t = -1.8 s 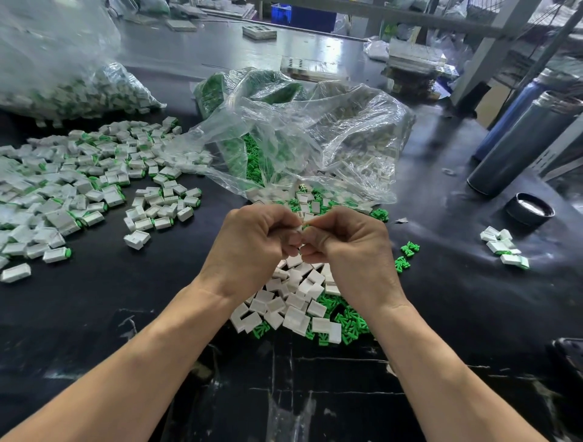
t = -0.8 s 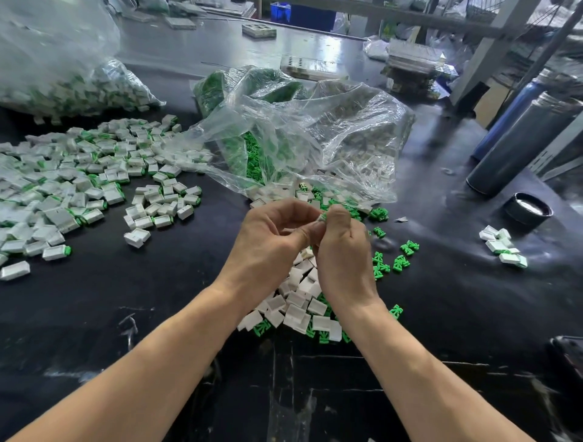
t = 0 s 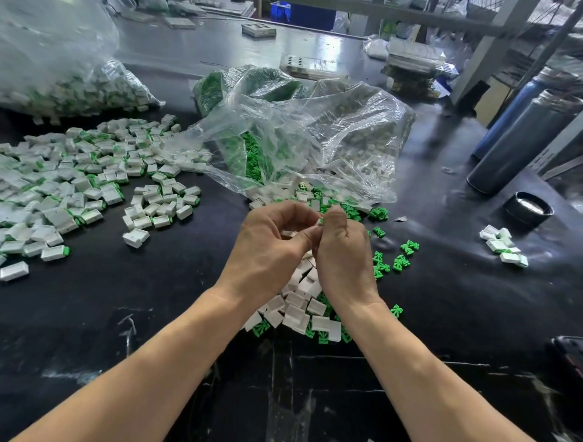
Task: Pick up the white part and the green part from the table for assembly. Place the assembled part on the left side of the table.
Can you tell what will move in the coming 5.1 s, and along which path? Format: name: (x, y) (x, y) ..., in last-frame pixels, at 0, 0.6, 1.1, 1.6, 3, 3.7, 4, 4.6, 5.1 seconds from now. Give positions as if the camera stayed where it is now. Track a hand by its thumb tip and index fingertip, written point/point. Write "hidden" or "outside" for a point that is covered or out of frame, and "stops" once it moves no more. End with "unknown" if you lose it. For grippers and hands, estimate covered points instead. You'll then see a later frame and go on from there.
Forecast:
white plastic housing: (316, 225) (308, 218) (301, 218) hidden (184, 210) stops
white plastic housing: hidden hidden hidden hidden (286, 224) (299, 211) (296, 206) (305, 216) (303, 216)
green plastic clip: hidden hidden hidden hidden hidden (323, 211) (325, 203) (311, 210) (308, 212)
left hand: (323, 230)/(323, 228) (315, 224)/(314, 219) (305, 228)/(305, 224) (206, 209)/(207, 208) (285, 234)/(287, 219) (294, 207)/(297, 197) (293, 205)/(293, 203) (301, 223)/(301, 215) (304, 221)/(303, 217)
right hand: (338, 202)/(311, 245) (342, 189)/(312, 235) (309, 215)/(306, 218) (343, 204)/(340, 216) (324, 232)/(327, 228) (324, 214)/(321, 203) (326, 207)/(328, 200) (315, 210)/(317, 203) (312, 215)/(314, 210)

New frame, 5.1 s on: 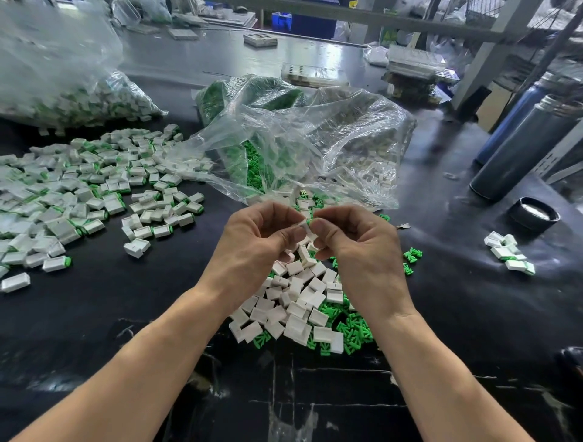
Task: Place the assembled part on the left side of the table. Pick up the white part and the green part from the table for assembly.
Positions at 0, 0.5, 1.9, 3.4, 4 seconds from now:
white plastic housing: (303, 225) (300, 229) (321, 232) (301, 216) (270, 223)
green plastic clip: (309, 221) (305, 226) (326, 229) (305, 215) hidden
left hand: (304, 230)/(304, 226) (298, 234)/(300, 227) (325, 236)/(324, 232) (307, 221)/(302, 215) (273, 223)/(273, 218)
right hand: (313, 223)/(315, 219) (310, 228)/(308, 228) (331, 204)/(290, 235) (311, 208)/(309, 211) (326, 211)/(324, 216)

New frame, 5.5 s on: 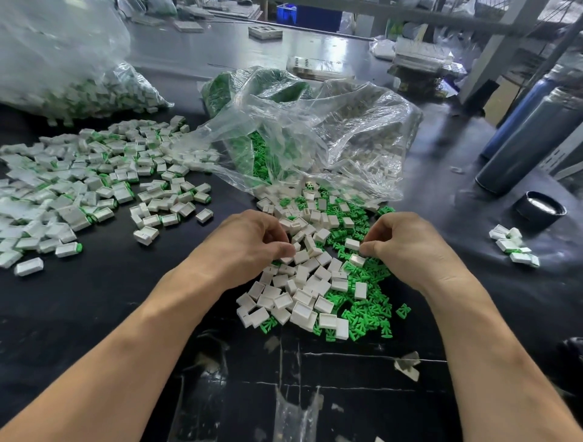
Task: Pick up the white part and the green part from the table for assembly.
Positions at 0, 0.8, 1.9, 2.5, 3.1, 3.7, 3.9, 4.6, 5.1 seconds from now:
white plastic housing: (292, 246) (298, 218) (307, 215) (306, 220) (308, 225) (310, 218) (313, 216) (325, 222) (326, 221)
green plastic clip: hidden (331, 208) (315, 211) (310, 218) (311, 223) (315, 214) (321, 213) (330, 219) (331, 219)
left hand: (296, 247)/(287, 249) (299, 225)/(295, 217) (308, 221)/(304, 216) (304, 228)/(303, 219) (299, 232)/(303, 229) (307, 223)/(305, 218) (314, 220)/(313, 213) (325, 227)/(327, 224) (325, 225)/(326, 221)
right hand: (357, 247)/(368, 246) (334, 213)/(333, 206) (323, 214)/(321, 211) (317, 221)/(313, 224) (317, 227)/(313, 230) (325, 211)/(315, 219) (346, 189)/(315, 226) (342, 196)/(311, 244) (341, 193)/(307, 232)

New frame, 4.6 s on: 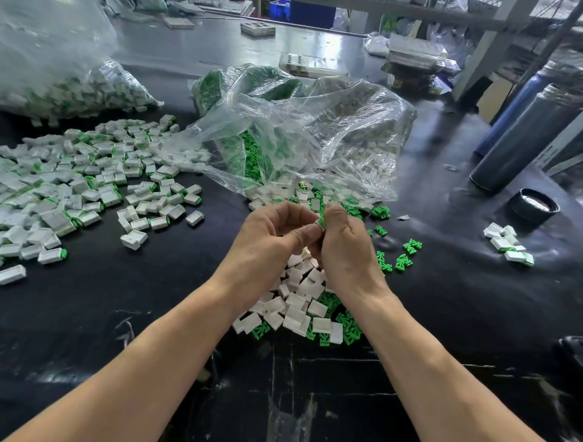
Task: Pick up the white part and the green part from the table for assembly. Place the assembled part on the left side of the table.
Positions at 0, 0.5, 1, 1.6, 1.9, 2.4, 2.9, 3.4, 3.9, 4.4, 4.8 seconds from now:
white plastic housing: (316, 225) (317, 225) (314, 223) (305, 219) (257, 214) (227, 217) (197, 219) stops
green plastic clip: (322, 221) (323, 222) (317, 219) (310, 216) (262, 214) (234, 216) (205, 218) stops
white plastic housing: hidden hidden hidden hidden hidden hidden hidden (291, 238) (281, 215) (292, 219) (297, 220)
left hand: (318, 229)/(319, 226) (317, 227)/(318, 223) (317, 226)/(316, 225) (305, 223)/(299, 219) (255, 213)/(258, 211) (208, 211)/(211, 211) (288, 229)/(280, 232) (293, 237)/(282, 245) (286, 221)/(287, 206) (297, 227)/(298, 214) (297, 226)/(302, 213)
right hand: (335, 197)/(303, 246) (333, 194)/(298, 235) (332, 199)/(294, 240) (334, 198)/(320, 217) (363, 182)/(348, 229) (372, 213)/(366, 215) (351, 224)/(353, 222) (351, 233)/(353, 236) (359, 213)/(351, 201) (331, 209)/(333, 201) (321, 216)/(321, 205)

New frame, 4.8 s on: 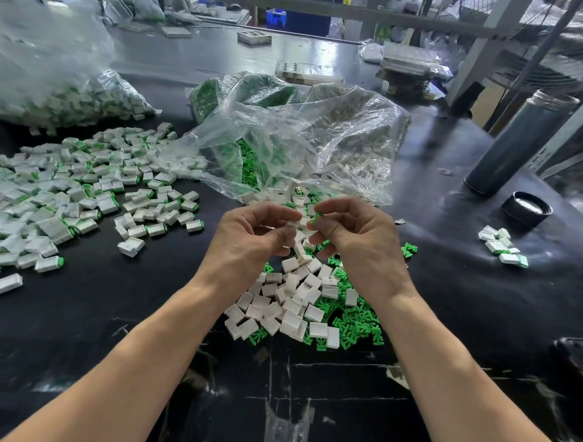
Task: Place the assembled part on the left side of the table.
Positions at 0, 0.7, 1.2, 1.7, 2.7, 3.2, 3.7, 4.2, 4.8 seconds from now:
white plastic housing: (293, 225) (285, 229) (296, 221) (299, 223) (297, 227) (296, 230) (299, 232) (297, 228) (311, 227)
green plastic clip: (314, 219) (316, 216) (315, 215) (306, 217) (302, 225) (301, 228) hidden hidden (320, 226)
left hand: (293, 231)/(298, 219) (296, 241)/(300, 217) (294, 227)/(295, 214) (292, 221)/(301, 222) (293, 229)/(296, 224) (290, 234)/(299, 227) (289, 236)/(301, 230) (291, 232)/(297, 227) (309, 230)/(310, 224)
right hand: (317, 221)/(317, 211) (315, 220)/(317, 207) (321, 211)/(319, 219) (313, 222)/(307, 215) (307, 228)/(306, 232) (307, 233)/(305, 233) (308, 232)/(306, 234) (306, 229)/(303, 231) (332, 195)/(292, 240)

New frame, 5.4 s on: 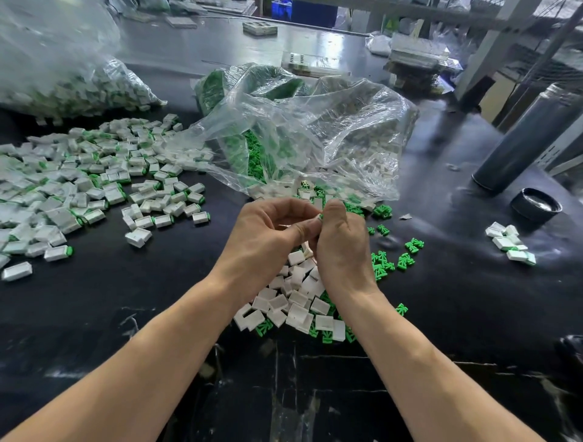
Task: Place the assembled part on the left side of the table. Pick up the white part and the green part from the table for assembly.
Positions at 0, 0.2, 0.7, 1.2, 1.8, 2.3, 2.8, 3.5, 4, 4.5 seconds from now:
white plastic housing: (317, 220) (318, 220) (316, 220) (317, 219) (301, 214) (306, 217) (256, 213) (191, 208) stops
green plastic clip: (322, 217) (324, 218) (319, 217) (320, 216) (304, 212) (309, 214) hidden hidden hidden hidden
left hand: (318, 225)/(323, 221) (316, 224)/(320, 222) (318, 224)/(319, 221) (318, 223)/(318, 222) (304, 219)/(302, 215) (306, 221)/(306, 215) (236, 212)/(237, 210) (256, 217)/(264, 194) (266, 226)/(265, 202) (264, 223)/(261, 206)
right hand: (337, 196)/(304, 240) (332, 194)/(298, 229) (333, 193)/(305, 240) (330, 189)/(294, 234) (308, 212)/(306, 208) (313, 213)/(311, 214) (356, 184)/(345, 237) (368, 198)/(362, 225) (359, 221)/(356, 220) (353, 226)/(359, 223)

